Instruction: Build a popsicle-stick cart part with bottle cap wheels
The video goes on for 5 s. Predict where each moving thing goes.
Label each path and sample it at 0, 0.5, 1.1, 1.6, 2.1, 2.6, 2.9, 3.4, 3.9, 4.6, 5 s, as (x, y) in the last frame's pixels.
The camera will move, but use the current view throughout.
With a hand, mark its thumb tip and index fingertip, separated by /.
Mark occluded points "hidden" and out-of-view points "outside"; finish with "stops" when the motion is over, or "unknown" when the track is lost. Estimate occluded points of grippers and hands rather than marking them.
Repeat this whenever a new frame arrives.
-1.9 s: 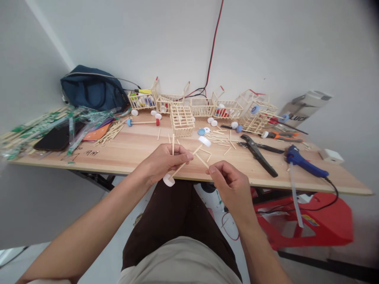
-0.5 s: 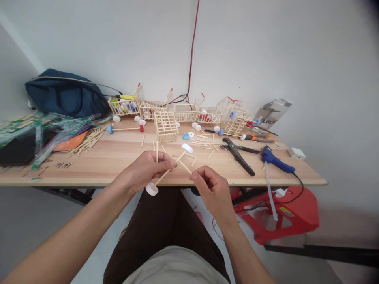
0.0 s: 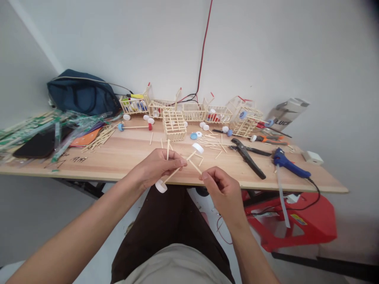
wooden axle with two white bottle cap wheels: (180, 166) (181, 167) (181, 167) (181, 168) (182, 168) (182, 168) (183, 168) (184, 167) (184, 168) (184, 164) (184, 158)
short wooden stick: (168, 151) (169, 151) (169, 151) (170, 151) (171, 151) (172, 152) (172, 151) (172, 152) (172, 152) (174, 148) (175, 143)
left hand: (189, 162)/(182, 168) (191, 163)/(184, 168) (191, 163)/(183, 168) (191, 163)/(185, 168) (191, 164)/(186, 169) (192, 165)/(184, 169) (192, 165)/(184, 168) (194, 165)/(185, 168) (194, 165)/(186, 168) (191, 163)/(185, 164) (191, 156)/(185, 158)
right hand: (204, 174)/(204, 183) (204, 175)/(204, 184) (204, 175)/(202, 185) (204, 176)/(203, 185) (204, 176)/(203, 185) (205, 176)/(204, 185) (205, 176)/(204, 185) (207, 178)/(202, 183) (206, 178)/(201, 183) (205, 173)/(201, 178) (203, 166)/(199, 172)

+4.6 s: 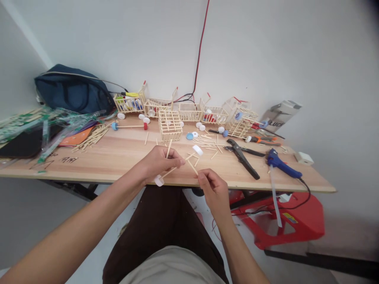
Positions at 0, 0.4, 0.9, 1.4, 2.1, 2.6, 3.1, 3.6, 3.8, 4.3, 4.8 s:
wooden axle with two white bottle cap wheels: (179, 165) (179, 159) stops
short wooden stick: (193, 167) (192, 161) (189, 159) stops
left hand: (186, 164)/(181, 165) (186, 157)/(181, 159) (183, 156)/(179, 157) stops
right hand: (200, 174)/(196, 180) (198, 167)/(194, 173) (195, 165)/(192, 171) stops

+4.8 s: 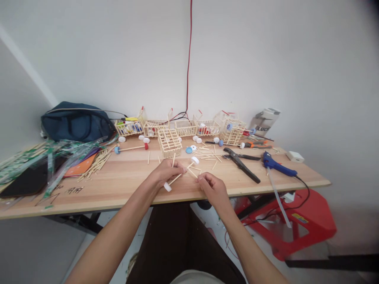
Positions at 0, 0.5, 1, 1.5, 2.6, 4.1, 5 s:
wooden axle with two white bottle cap wheels: (182, 173) (182, 173) (182, 173) (182, 173) (165, 134) (167, 138) (167, 138)
short wooden stick: (193, 173) (193, 173) (193, 173) (193, 172) (177, 134) (178, 139) (178, 139)
short wooden stick: (174, 160) (174, 160) (173, 160) (174, 160) (154, 126) (156, 129) (156, 130)
left hand: (189, 170)/(182, 174) (188, 170)/(182, 173) (189, 170)/(182, 174) (189, 170)/(182, 173) (172, 130)/(166, 135) (173, 134)/(168, 139) (172, 134)/(168, 139)
right hand: (199, 178)/(198, 184) (199, 178)/(197, 184) (200, 178)/(198, 184) (199, 177)/(197, 184) (182, 137)/(182, 143) (183, 142)/(183, 147) (183, 142)/(183, 147)

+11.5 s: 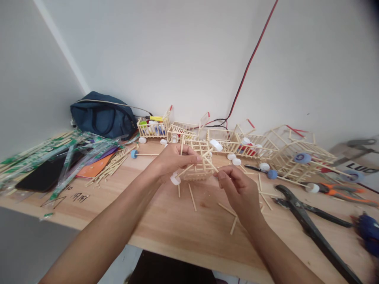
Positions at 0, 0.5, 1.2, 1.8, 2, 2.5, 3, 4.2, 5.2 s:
left hand: (204, 160)/(197, 162) (205, 160)/(197, 162) (205, 160)/(198, 162) (204, 160)/(197, 163) (204, 159)/(197, 162) (204, 160)/(198, 162) (204, 160)/(197, 162) (205, 159)/(202, 155) (205, 160)/(201, 156)

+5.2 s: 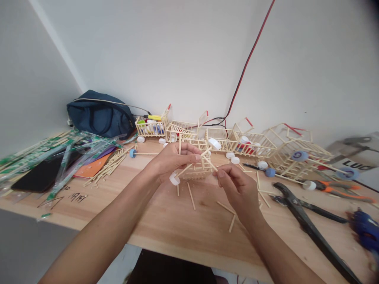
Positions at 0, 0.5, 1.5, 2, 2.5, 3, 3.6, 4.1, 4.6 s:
left hand: (203, 158)/(200, 154) (204, 159)/(198, 158) (203, 159)/(198, 159) (205, 159)/(198, 160) (205, 159)/(199, 160) (202, 159)/(199, 160) (204, 160)/(198, 156) (203, 160)/(198, 155) (203, 159)/(195, 162)

